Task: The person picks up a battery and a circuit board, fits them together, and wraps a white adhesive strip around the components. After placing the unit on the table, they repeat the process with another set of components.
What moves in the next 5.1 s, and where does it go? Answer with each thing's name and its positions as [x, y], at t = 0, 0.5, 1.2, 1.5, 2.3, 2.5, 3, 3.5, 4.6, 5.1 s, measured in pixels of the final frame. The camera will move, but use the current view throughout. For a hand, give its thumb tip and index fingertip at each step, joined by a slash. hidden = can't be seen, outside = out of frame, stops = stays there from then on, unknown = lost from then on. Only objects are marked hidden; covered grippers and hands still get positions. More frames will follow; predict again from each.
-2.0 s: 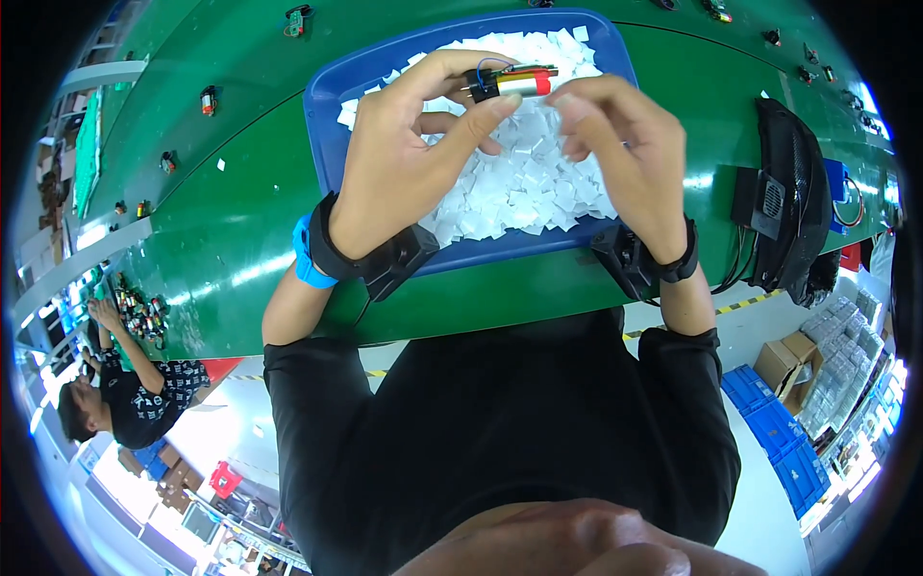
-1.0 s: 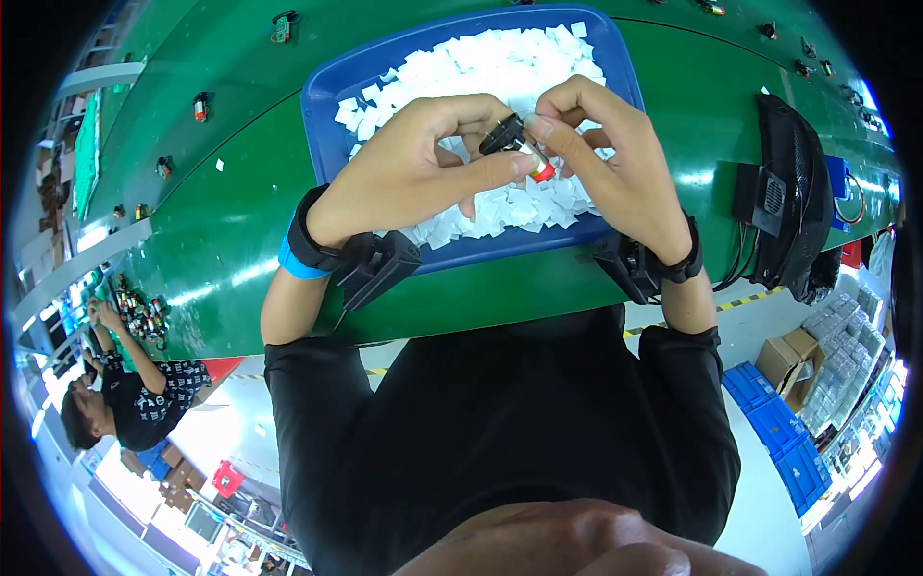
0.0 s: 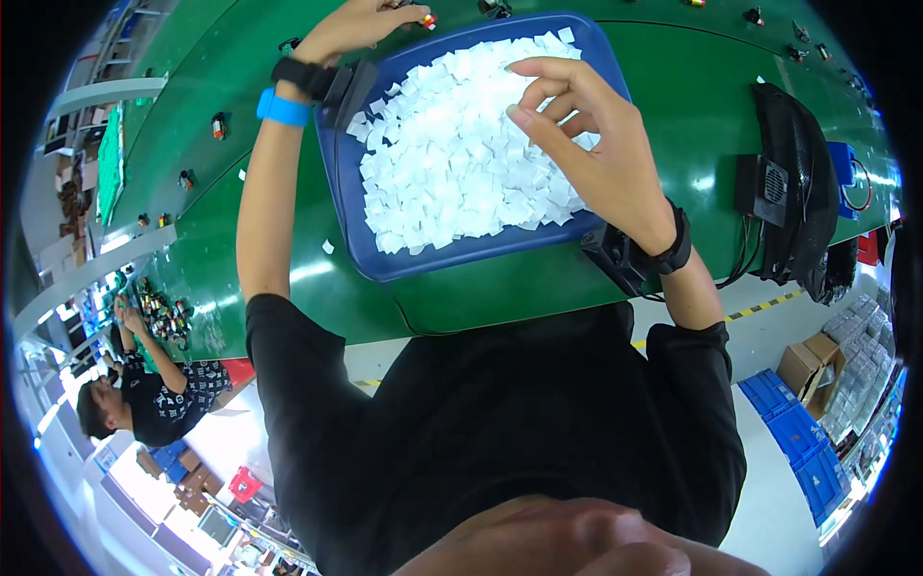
battery and circuit board unit: [424, 20] [409, 19] [371, 19] stops
battery and circuit board unit: [495, 9] [487, 1] [517, 82] [508, 101] [504, 113] [500, 114] [488, 101] [491, 79] [476, 83] [499, 107]
left hand: [421, 17]/[416, 19] outside [495, 85]/[501, 98] [510, 103]/[497, 93] [467, 91]/[481, 111] [464, 76]/[490, 117] [473, 87]/[491, 109] [480, 94]/[493, 86] [477, 96]/[494, 68] [488, 137]/[508, 97]
right hand: [523, 116]/[515, 69] [526, 115]/[522, 60] [512, 130]/[526, 51] [512, 139]/[516, 48] [513, 156]/[517, 41] [510, 167]/[518, 39] [513, 145]/[538, 19] [538, 102]/[545, 82] [573, 81]/[565, 59] [539, 122]/[528, 83]

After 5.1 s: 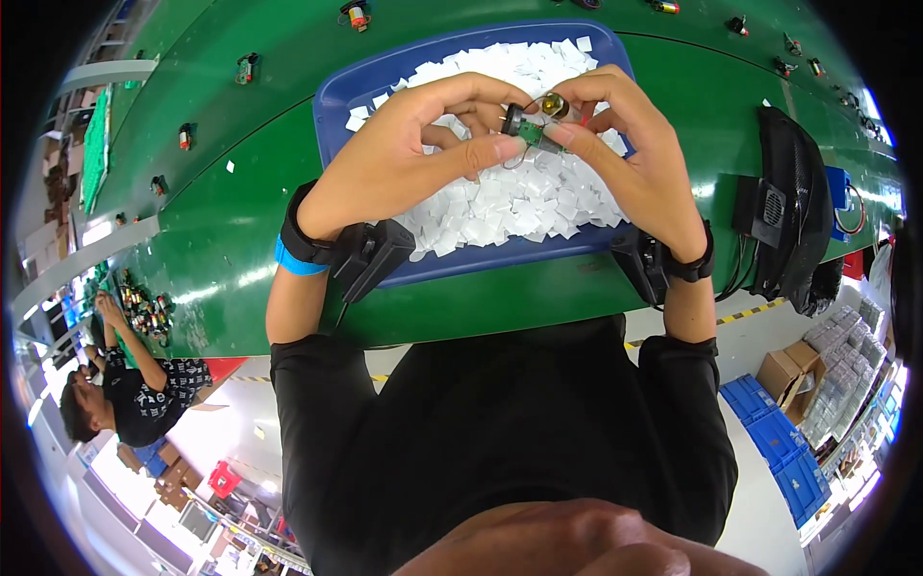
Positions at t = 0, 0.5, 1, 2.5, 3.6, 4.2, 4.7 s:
battery and circuit board unit: [537, 124] [541, 125] [528, 116] [536, 102] [537, 101] [542, 133] [521, 132]
left hand: [508, 147]/[529, 105] [514, 128]/[528, 95] [511, 112]/[534, 87] [528, 129]/[530, 77] [531, 121]/[529, 79] [529, 134]/[543, 130] [528, 119]/[526, 116]
right hand: [559, 135]/[551, 92] [552, 153]/[558, 122] [547, 139]/[554, 117] [558, 129]/[563, 102] [562, 126]/[548, 107] [548, 153]/[548, 111] [539, 159]/[536, 112]

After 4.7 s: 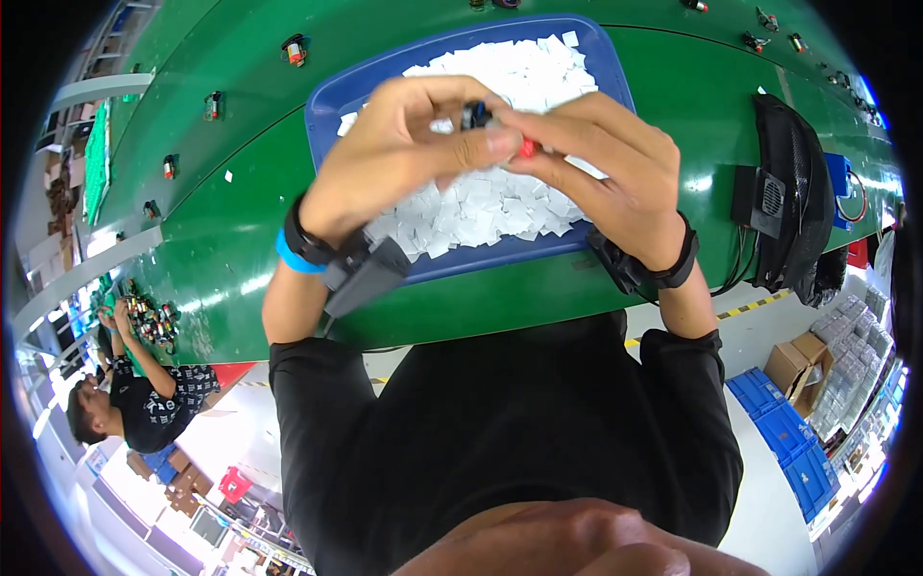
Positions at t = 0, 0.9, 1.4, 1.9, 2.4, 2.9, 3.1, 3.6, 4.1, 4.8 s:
battery and circuit board unit: [500, 132] [423, 38] outside stops
battery and circuit board unit: [500, 3] [494, 9] [543, 70] [508, 98] [506, 92] [475, 104] [484, 123] [508, 119] [512, 121] [504, 112]
left hand: [509, 119]/[510, 116] outside [516, 89]/[510, 85] [499, 139]/[492, 114] [507, 120]/[501, 101] [471, 91]/[471, 81] [486, 113]/[488, 94] [487, 149]/[497, 112] [491, 133]/[500, 90] [497, 131]/[514, 94]
right hand: [524, 158]/[517, 111] [519, 152]/[509, 108] [538, 110]/[516, 91] [531, 120]/[523, 118] [529, 123]/[541, 107] [546, 107]/[540, 67] [527, 127]/[513, 80] [538, 127]/[529, 92] [534, 149]/[536, 119] [534, 130]/[542, 110]

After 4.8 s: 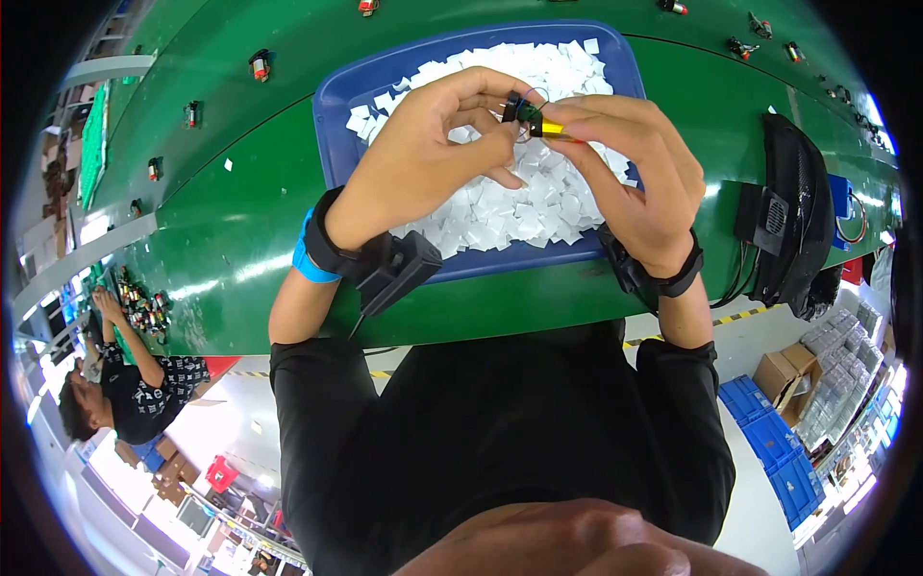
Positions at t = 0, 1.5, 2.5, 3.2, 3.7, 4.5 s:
battery and circuit board unit: [535, 120] [552, 117] [548, 123] [555, 138] [554, 107] [551, 104]
left hand: [522, 137]/[540, 100] [543, 146]/[550, 89] [531, 110]/[557, 125] [541, 121]/[560, 136] [539, 110]/[545, 124] [539, 110]/[536, 117]
right hand: [559, 138]/[573, 121] [577, 124]/[567, 138] [561, 148]/[568, 100] [560, 161]/[559, 105] [557, 143]/[565, 124] [558, 136]/[565, 118]

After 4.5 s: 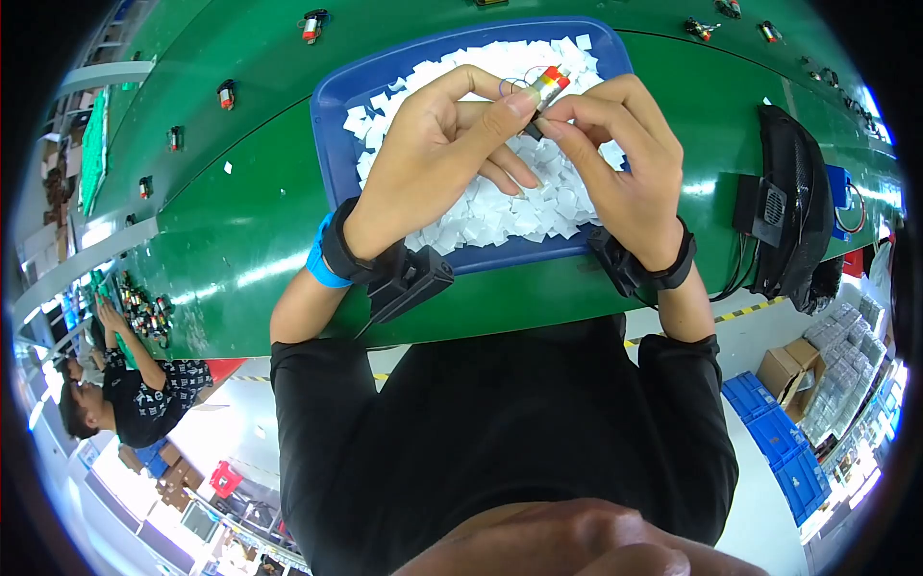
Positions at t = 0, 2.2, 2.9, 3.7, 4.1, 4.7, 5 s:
battery and circuit board unit: [541, 96] [544, 133] [539, 137] [356, 8] [348, 11] [316, 23] [316, 23]
battery and circuit board unit: [490, 1] [490, 1] [490, 1] [490, 1] outside [511, 127] [529, 100]
left hand: [528, 102]/[527, 111] [524, 113]/[525, 135] [535, 124]/[527, 139] [356, 4]/[341, 14] outside [491, 134]/[492, 119] [486, 121]/[513, 105]
right hand: [549, 128]/[555, 110] [549, 160]/[549, 110] [544, 161]/[534, 118] [531, 163]/[518, 103] [532, 164]/[519, 119] [541, 145]/[537, 119] [554, 132]/[554, 114]

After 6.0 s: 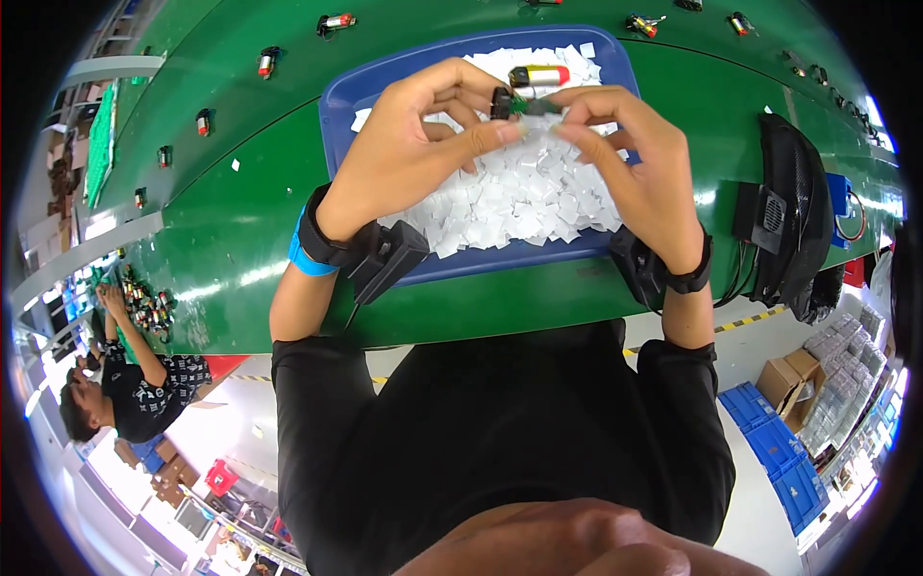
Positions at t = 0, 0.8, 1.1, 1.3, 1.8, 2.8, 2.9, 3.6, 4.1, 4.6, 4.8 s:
battery and circuit board unit: [529, 91] [539, 118] [522, 124] [518, 120] [537, 123] [540, 106] [540, 105] [538, 98] [550, 99] [540, 109] [542, 127]
left hand: [519, 136]/[506, 107] [513, 137]/[516, 90] [511, 125]/[516, 87] [511, 142]/[527, 105] [537, 150]/[536, 108] [534, 133]/[524, 83] [533, 132]/[526, 85] [538, 118]/[538, 90] [528, 106]/[543, 104] [510, 93]/[526, 113] [512, 100]/[525, 137]
right hand: [572, 124]/[571, 105] [556, 146]/[560, 115] [547, 151]/[550, 137] [550, 139]/[552, 130] [569, 134]/[566, 130] [565, 126]/[566, 98] [564, 126]/[562, 99] [556, 131]/[555, 115] [552, 137]/[562, 118] [572, 122]/[588, 84] [552, 142]/[561, 97]

